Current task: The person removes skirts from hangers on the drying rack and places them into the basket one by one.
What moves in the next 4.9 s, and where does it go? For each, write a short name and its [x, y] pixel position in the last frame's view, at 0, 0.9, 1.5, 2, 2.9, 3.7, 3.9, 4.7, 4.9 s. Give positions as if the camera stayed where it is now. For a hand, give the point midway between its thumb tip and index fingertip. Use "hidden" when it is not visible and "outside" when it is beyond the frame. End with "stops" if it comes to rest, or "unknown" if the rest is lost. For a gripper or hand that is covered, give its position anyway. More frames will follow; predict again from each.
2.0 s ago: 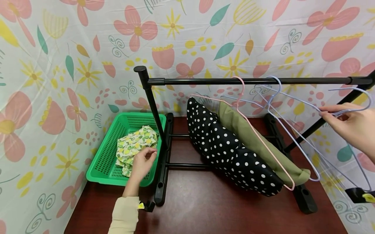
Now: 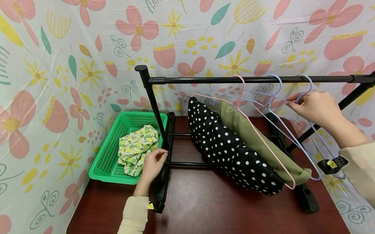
left hand: [174, 153] [173, 153] [173, 153] [176, 151] [181, 145] [191, 144] [193, 144] [198, 144] [198, 145]
right hand: [294, 102] [294, 108] [294, 102] [305, 108] [289, 106] [258, 108] [252, 107] [242, 108] [240, 109]

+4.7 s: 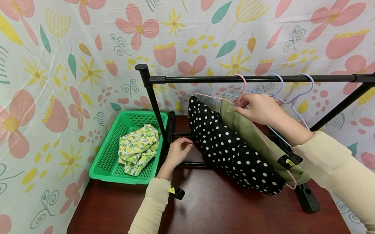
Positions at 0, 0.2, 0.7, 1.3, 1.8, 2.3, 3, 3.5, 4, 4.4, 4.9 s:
pink hanger: [238, 105] [237, 104] [235, 104] [235, 103] [235, 101] [235, 96] [233, 94] [232, 91] [228, 89] stops
black polka dot skirt: [229, 150] [229, 150] [229, 150] [229, 150] [227, 148] [226, 144] [222, 142] [219, 140] [215, 138] [213, 138] [211, 138]
right hand: [243, 108] [241, 108] [239, 108] [239, 105] [239, 103] [238, 97] [235, 96] [233, 92] [229, 90] stops

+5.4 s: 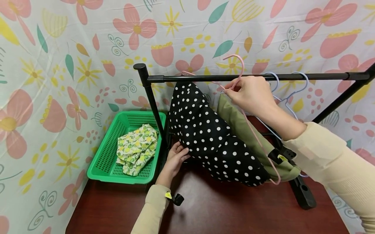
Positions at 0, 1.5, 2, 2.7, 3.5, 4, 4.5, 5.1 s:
pink hanger: [230, 90] [236, 95] [235, 96] [233, 99] [233, 99] [236, 100] [236, 100] [239, 100]
black polka dot skirt: [210, 138] [207, 138] [205, 136] [206, 135] [205, 131] [204, 130] [202, 130] [200, 130]
left hand: [191, 145] [186, 136] [185, 129] [187, 119] [182, 109] [174, 106] [163, 106] [151, 106]
right hand: [232, 90] [239, 95] [239, 98] [237, 100] [237, 100] [241, 102] [242, 101] [249, 104]

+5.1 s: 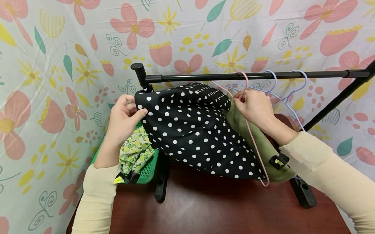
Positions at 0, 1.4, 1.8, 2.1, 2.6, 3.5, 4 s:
black polka dot skirt: [199, 130] [197, 132] [198, 132] [196, 132] [191, 128] [176, 127] [159, 128]
left hand: [149, 106] [146, 105] [143, 106] [140, 104] [136, 98] [128, 92] [112, 87]

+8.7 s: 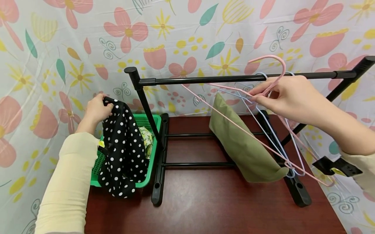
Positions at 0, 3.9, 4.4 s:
pink hanger: [259, 98] hidden [336, 87]
black polka dot skirt: [122, 150] [136, 140] [136, 141]
left hand: [116, 99] [147, 147] [147, 146]

